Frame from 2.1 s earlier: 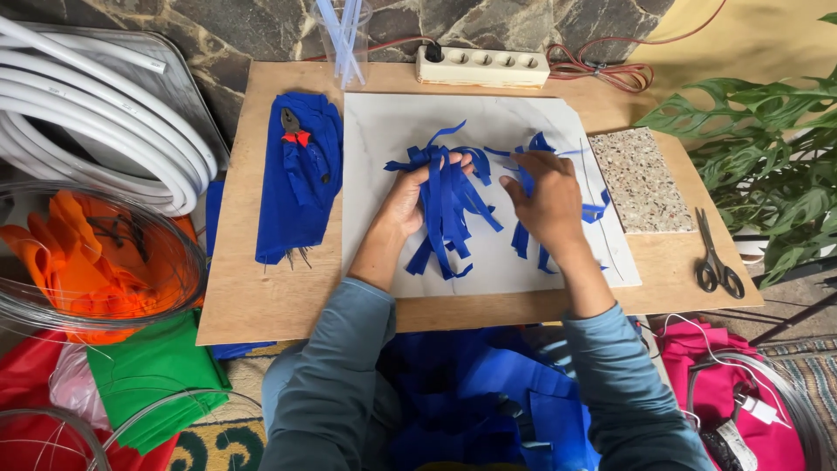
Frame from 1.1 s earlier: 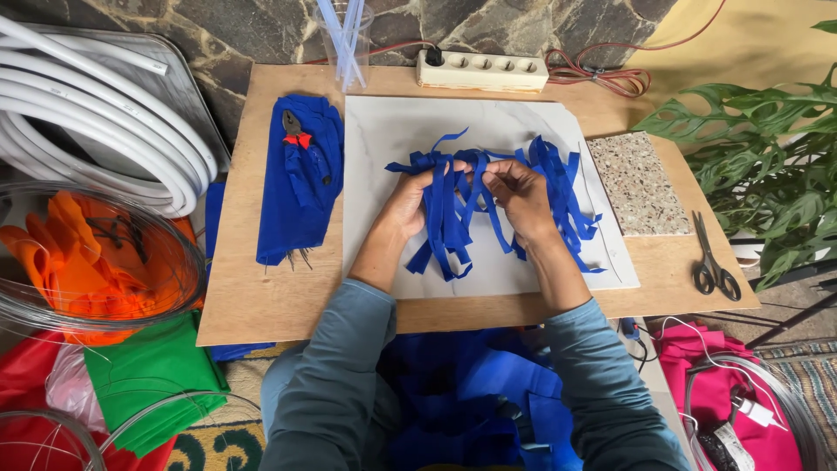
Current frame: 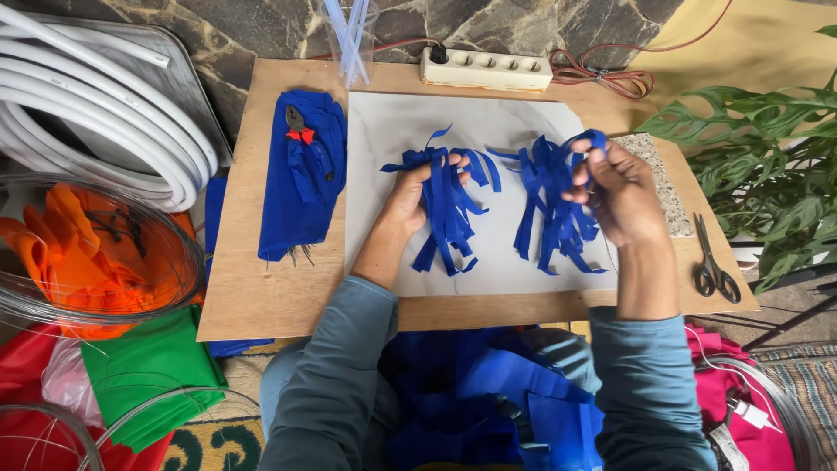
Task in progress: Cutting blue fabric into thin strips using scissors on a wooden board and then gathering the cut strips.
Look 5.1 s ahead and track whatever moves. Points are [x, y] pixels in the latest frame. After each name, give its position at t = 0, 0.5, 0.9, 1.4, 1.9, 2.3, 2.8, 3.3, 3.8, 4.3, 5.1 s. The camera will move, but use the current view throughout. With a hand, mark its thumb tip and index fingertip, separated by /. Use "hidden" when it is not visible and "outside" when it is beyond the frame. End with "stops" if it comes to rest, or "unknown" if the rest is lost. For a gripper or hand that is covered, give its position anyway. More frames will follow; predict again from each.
blue fabric strip: [588, 144] [612, 118] [565, 170] hidden hidden hidden hidden hidden hidden hidden hidden
blue fabric strip: hidden hidden hidden [473, 162] [486, 169] [574, 143] [568, 171] hidden hidden hidden hidden
blue fabric strip: hidden hidden hidden hidden hidden hidden hidden [466, 172] [537, 161] [595, 81] hidden
left hand: [444, 159]/[453, 159] [447, 162]/[459, 161] [446, 160]/[458, 159] [454, 165]/[463, 163] [459, 171]/[464, 170] [448, 165]/[455, 165] [448, 165]/[455, 163] [457, 167]/[457, 164] [444, 158]/[460, 163] [446, 165]/[461, 166] [446, 157]/[464, 152]
right hand: [594, 147]/[577, 145] [625, 118]/[603, 107] [548, 179]/[561, 161] [469, 174]/[465, 175] [495, 170]/[493, 171] [588, 139]/[589, 136] [569, 175]/[574, 160] [455, 187]/[462, 188] [545, 161]/[543, 163] [606, 95]/[616, 89] [440, 202]/[457, 189]

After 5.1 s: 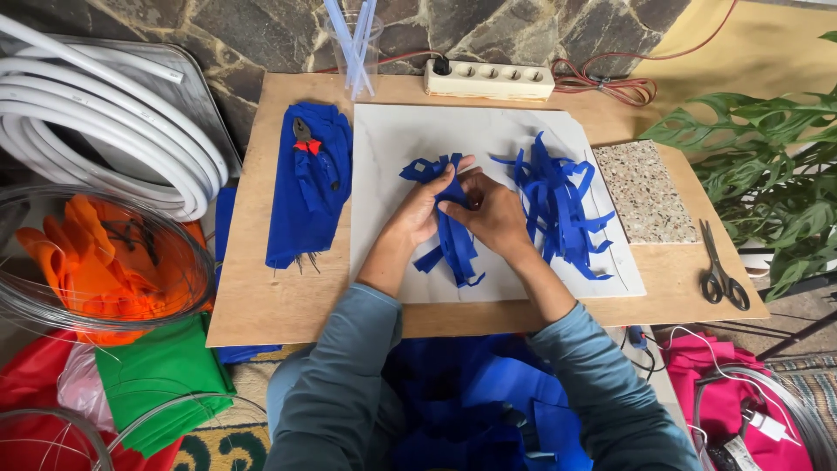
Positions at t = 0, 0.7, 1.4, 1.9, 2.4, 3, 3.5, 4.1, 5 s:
blue fabric strip: [458, 194] [470, 184] [493, 167] [593, 122] [557, 176] hidden hidden hidden hidden
blue fabric strip: hidden hidden hidden hidden hidden [483, 168] [492, 168] [607, 99] hidden
left hand: [450, 163]/[469, 158] [453, 163]/[471, 162] [467, 179]/[468, 179] [457, 174]/[461, 176] [445, 154]/[467, 165] [469, 177]/[469, 172] [468, 188]/[466, 175] [454, 183]/[452, 170] [458, 184]/[457, 173]
right hand: [444, 207]/[462, 195] [461, 197]/[470, 208] [485, 174]/[492, 183] [587, 118]/[590, 125] [540, 191]/[556, 171] [479, 183]/[475, 180] [499, 171]/[497, 176] [622, 94]/[616, 99] [521, 183]/[583, 149]

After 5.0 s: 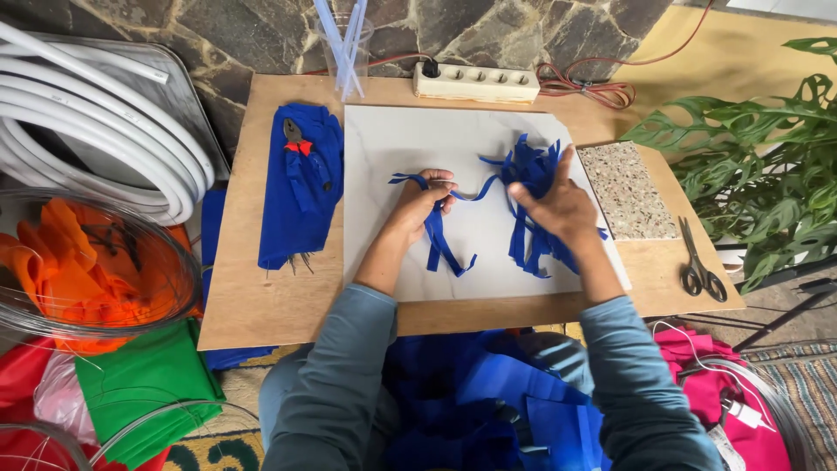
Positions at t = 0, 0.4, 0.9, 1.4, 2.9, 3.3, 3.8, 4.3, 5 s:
bunch of blue fabric strips: [434, 222] [432, 226] [434, 225] [435, 224] [468, 195] [434, 213] [440, 220] [443, 218] [443, 212]
pile of blue fabric strips: [536, 196] [532, 195] [625, 185] [668, 177] [321, 154] stops
thin metal wire: hidden hidden [560, 217] [560, 217] [560, 217] [560, 217] [540, 210] [477, 242] [311, 326]
left hand: [450, 187]/[449, 177] [450, 186]/[449, 177] [451, 192]/[453, 179] [451, 193]/[454, 179] [438, 169]/[434, 156] [449, 181]/[452, 169] [456, 183]/[456, 173] [460, 183]/[461, 175] [461, 179]/[463, 168]
right hand: [511, 185]/[569, 152] [531, 204]/[561, 155] [631, 170]/[631, 161] [678, 167]/[678, 157] [345, 143]/[369, 112] [572, 196]/[584, 189] [595, 247]/[599, 246] [582, 251]/[582, 241] [357, 393]/[349, 385]

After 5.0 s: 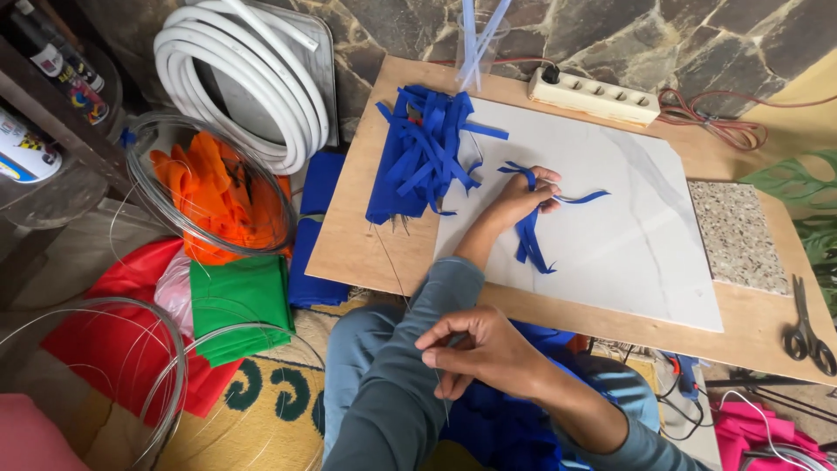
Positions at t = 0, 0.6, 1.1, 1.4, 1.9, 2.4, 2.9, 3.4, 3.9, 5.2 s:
bunch of blue fabric strips: [527, 220] [529, 223] [533, 223] [534, 225] [533, 226] [532, 222] [561, 211] [726, 218] [718, 239] [786, 278]
thin metal wire: [399, 285] [396, 291] [387, 265] [385, 269] [379, 254] [367, 255] [369, 257] [372, 260] stops
left hand: [554, 190]/[558, 181] [555, 189]/[559, 180] [559, 190]/[563, 180] [560, 192]/[564, 184] [560, 192]/[564, 183] [557, 190]/[563, 180] [561, 175]/[575, 163] [702, 178]/[718, 165] [704, 185]/[700, 163] [513, 412]/[524, 387]
right hand: [426, 358]/[417, 350] [401, 355]/[396, 345] [378, 320]/[374, 308] [380, 325]/[376, 315] [373, 280]/[366, 275] [372, 226]/[369, 227] [577, 208]/[584, 192] [723, 236]/[711, 258] [732, 277]/[744, 276] [755, 334]/[766, 307]

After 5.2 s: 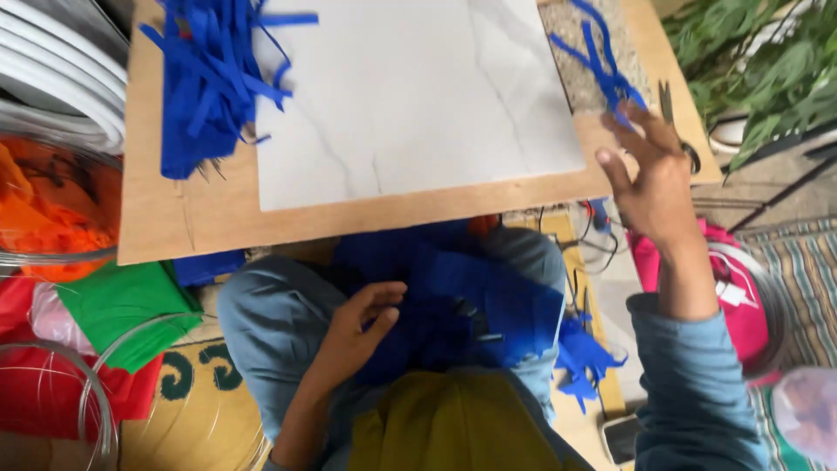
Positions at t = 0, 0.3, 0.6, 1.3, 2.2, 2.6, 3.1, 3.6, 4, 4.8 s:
blue fabric piece: [487, 298] [487, 298] [490, 298] [497, 297] [507, 288] [510, 283] [514, 271] [505, 288] [514, 289] [509, 281]
blue fabric strip: hidden hidden hidden hidden hidden hidden hidden [607, 60] [599, 50] [680, 254]
left hand: [394, 317]/[402, 289] [411, 324]/[410, 308] [434, 327]/[433, 317] [500, 327]/[491, 295] [475, 277]/[470, 241] [460, 226]/[460, 208] [477, 295]/[467, 271] [497, 328]/[506, 318] [494, 327]/[503, 317] [504, 329]/[505, 290]
right hand: [603, 158]/[606, 125] [572, 279]/[576, 271] [544, 286]/[556, 292] [507, 257]/[508, 254] [526, 345]/[511, 343] [531, 364]/[523, 357] [523, 335]/[517, 324] [599, 223]/[606, 203] [617, 48]/[617, 48] [685, 272]/[699, 220]

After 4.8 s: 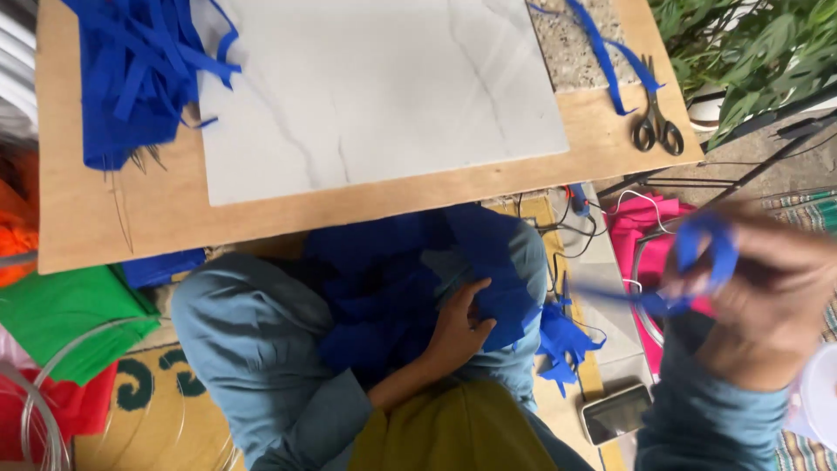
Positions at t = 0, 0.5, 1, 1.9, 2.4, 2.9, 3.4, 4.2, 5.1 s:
blue fabric piece: [494, 275] [493, 264] [498, 270] [505, 267] [502, 266] [502, 266] [502, 264] [501, 280] [494, 292]
blue fabric strip: [693, 255] [473, 260] [476, 259] [488, 266] [486, 266] [486, 266] [489, 263] [483, 291] [470, 296]
left hand: [489, 324]/[491, 284] [482, 309]/[487, 293] [502, 320]/[491, 296] [513, 311]/[489, 277] [512, 318]/[482, 276] [511, 316]/[481, 274] [516, 320]/[489, 273] [480, 274]/[480, 277] [454, 254]/[426, 232]
right hand: [686, 270]/[704, 215] [489, 283]/[482, 253] [487, 284]/[487, 255] [517, 335]/[519, 342] [515, 333]/[518, 340] [531, 332]/[523, 348] [515, 329]/[518, 346] [530, 381]/[540, 394] [527, 392]/[533, 405]

